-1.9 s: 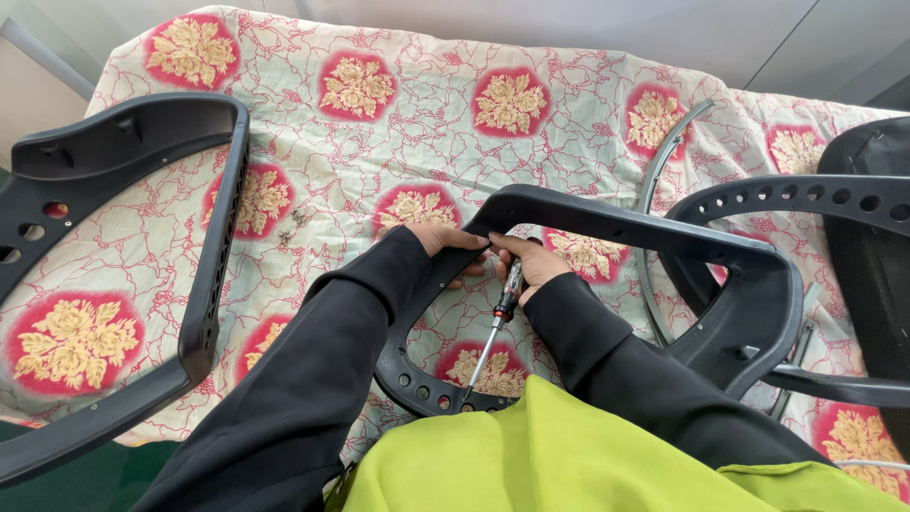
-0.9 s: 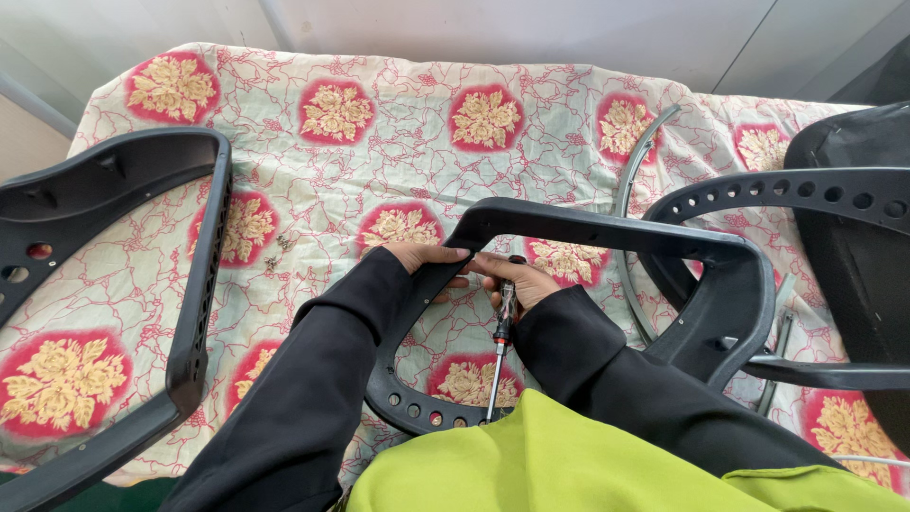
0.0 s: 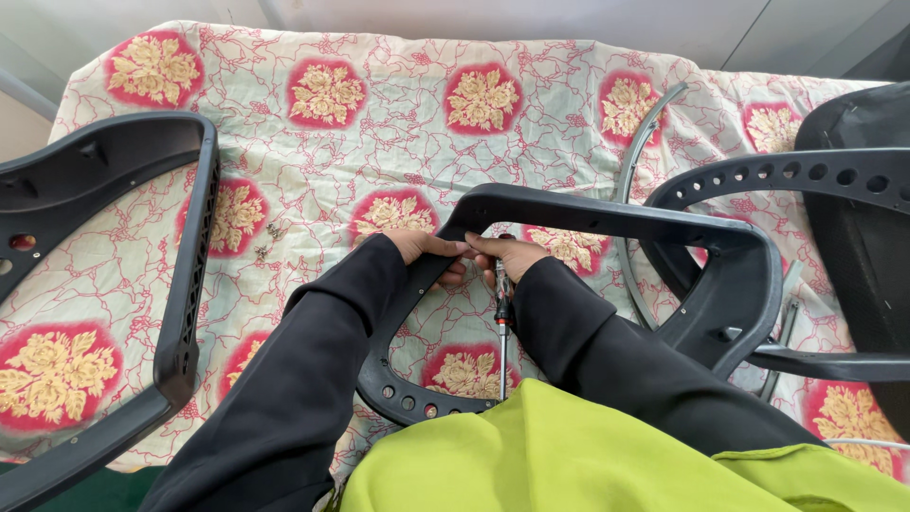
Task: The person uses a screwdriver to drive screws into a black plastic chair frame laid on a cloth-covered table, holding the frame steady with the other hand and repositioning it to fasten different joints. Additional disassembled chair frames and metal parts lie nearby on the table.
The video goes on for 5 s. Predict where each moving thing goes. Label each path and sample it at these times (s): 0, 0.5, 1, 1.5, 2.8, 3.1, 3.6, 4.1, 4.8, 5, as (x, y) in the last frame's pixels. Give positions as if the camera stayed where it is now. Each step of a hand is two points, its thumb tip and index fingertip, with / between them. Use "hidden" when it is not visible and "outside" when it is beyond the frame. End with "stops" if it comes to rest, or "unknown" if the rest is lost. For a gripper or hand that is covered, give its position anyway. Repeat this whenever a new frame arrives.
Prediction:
left hand: (460, 245)/(466, 255) (460, 247)/(455, 257) (459, 246)/(438, 247) (300, 296)/(298, 282) (256, 256)/(251, 260) (260, 259)/(254, 263) (252, 255)/(247, 262) (471, 235)/(467, 228) (475, 243)/(471, 237) (476, 244)/(471, 238)
right hand: (470, 235)/(473, 253) (471, 236)/(483, 245) (472, 233)/(491, 241) (474, 231)/(497, 237) (474, 232)/(497, 237) (473, 232)/(496, 237) (475, 235)/(498, 239) (494, 239)/(488, 242) stops

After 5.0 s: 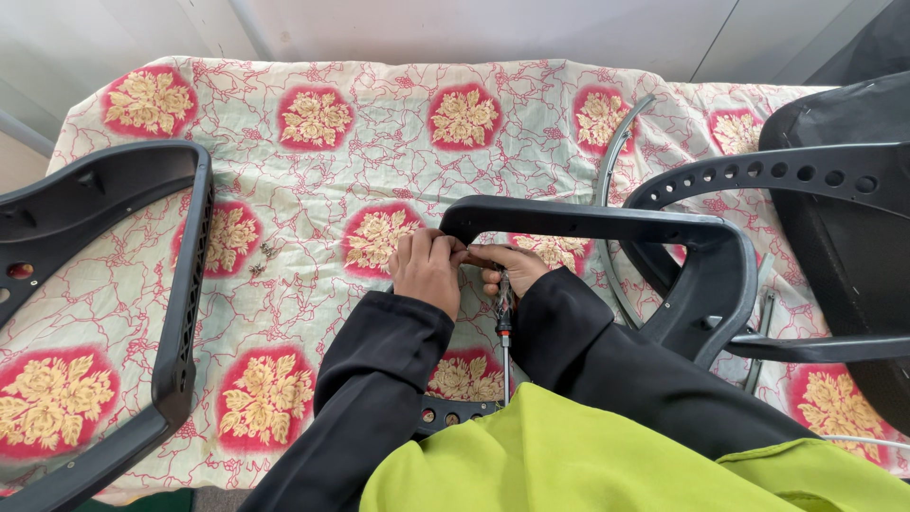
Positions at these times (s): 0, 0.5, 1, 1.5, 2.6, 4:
screwdriver with black and red handle: (503, 321) (505, 321) (505, 322) (504, 319) (489, 326) (486, 329)
left hand: (461, 254)/(457, 248) (463, 255)/(458, 250) (465, 258)/(459, 251) (465, 260)/(429, 234) (437, 258)/(448, 261) (447, 261)/(454, 263)
right hand: (478, 248)/(472, 251) (477, 249)/(475, 254) (478, 251)/(477, 256) (479, 249)/(473, 257) (465, 243)/(464, 255) (455, 247)/(463, 253)

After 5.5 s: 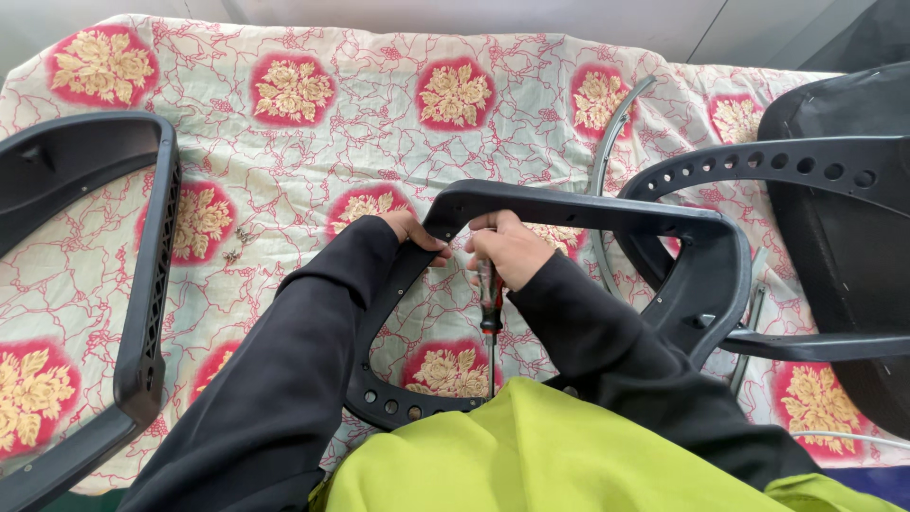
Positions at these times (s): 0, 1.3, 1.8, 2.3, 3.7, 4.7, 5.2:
black plastic chair armrest frame: (586, 210) (651, 211) (653, 203) (652, 199) (656, 201) (638, 199) (627, 203)
screwdriver with black and red handle: (491, 316) (492, 196) (476, 196) (473, 189) (425, 181) (429, 197) (426, 204)
left hand: (437, 246)/(444, 250) (433, 231)/(447, 236) (423, 220)/(440, 227) (426, 221)/(442, 227) (436, 231)/(443, 234) stops
right hand: (474, 239)/(474, 233) (506, 187)/(509, 101) (486, 184)/(482, 102) (476, 181)/(464, 117) (390, 164)/(362, 86) (410, 153)/(381, 95) (386, 168)/(364, 129)

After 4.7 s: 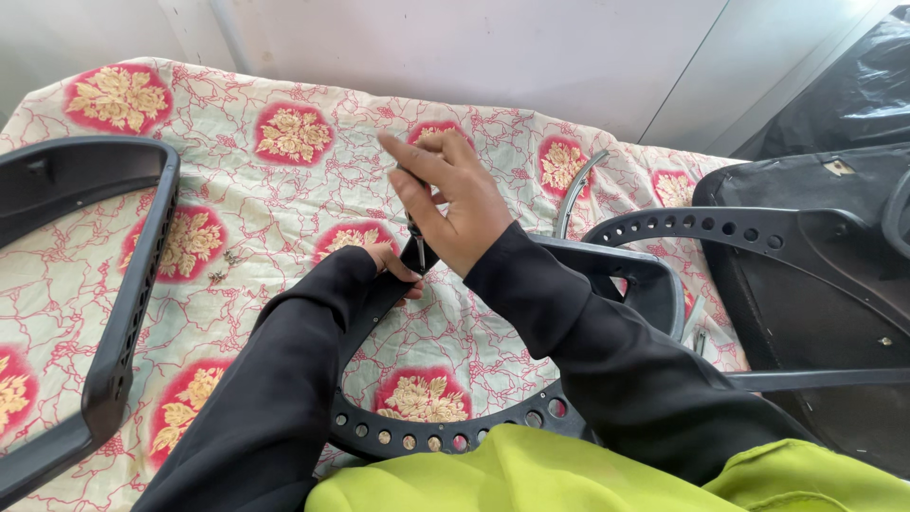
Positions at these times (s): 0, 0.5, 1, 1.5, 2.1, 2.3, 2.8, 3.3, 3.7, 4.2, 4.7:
screwdriver with black and red handle: (415, 225) (412, 230) (407, 230) (404, 225) (417, 216) (424, 211) (432, 215) (435, 216) (430, 217) (424, 217) (423, 219)
right hand: (402, 187)/(384, 138) (381, 197)/(366, 163) (377, 190)/(367, 151) (369, 188)/(372, 141) (406, 164)/(404, 127) (424, 156)/(416, 124) (434, 167)/(420, 128) (418, 175)/(415, 139) (422, 169)/(412, 134) (422, 171)/(407, 130) (396, 186)/(390, 146)

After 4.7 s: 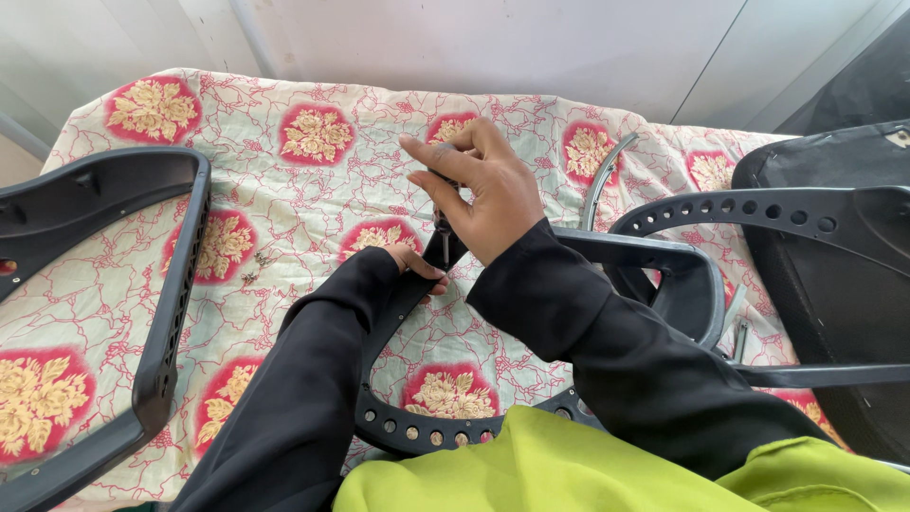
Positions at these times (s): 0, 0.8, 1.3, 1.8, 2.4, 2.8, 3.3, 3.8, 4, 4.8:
right hand: (414, 181)/(406, 141) (429, 171)/(415, 136) (439, 175)/(417, 124) (419, 182)/(413, 143) (436, 173)/(422, 133) (425, 174)/(421, 133) (452, 174)/(428, 131) (442, 172)/(422, 136) stops

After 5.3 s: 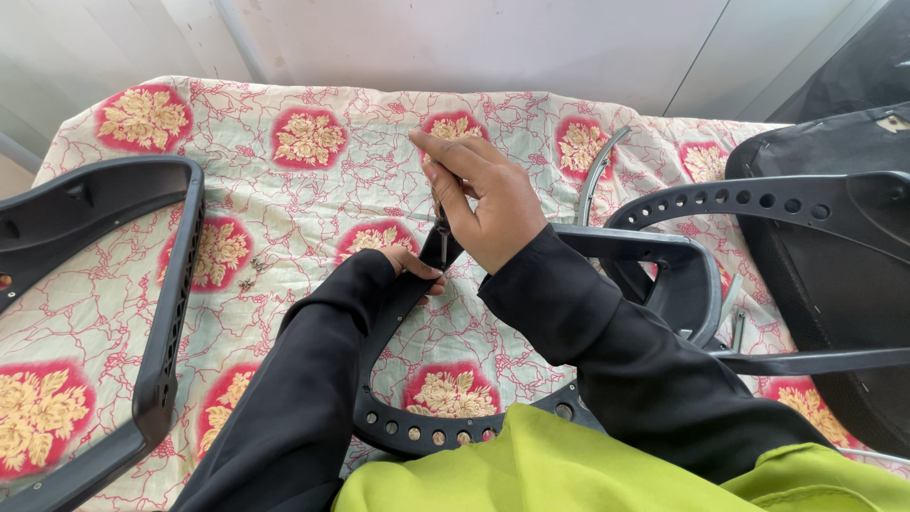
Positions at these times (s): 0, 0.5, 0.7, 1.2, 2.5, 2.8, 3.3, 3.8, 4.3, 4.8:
right hand: (433, 168)/(414, 136) (436, 169)/(414, 136) (437, 169)/(416, 136) (432, 173)/(416, 138) (414, 191)/(398, 148) (416, 191)/(398, 158) (439, 187)/(409, 143) (424, 191)/(400, 148) (418, 191)/(399, 147) (425, 184)/(397, 141)

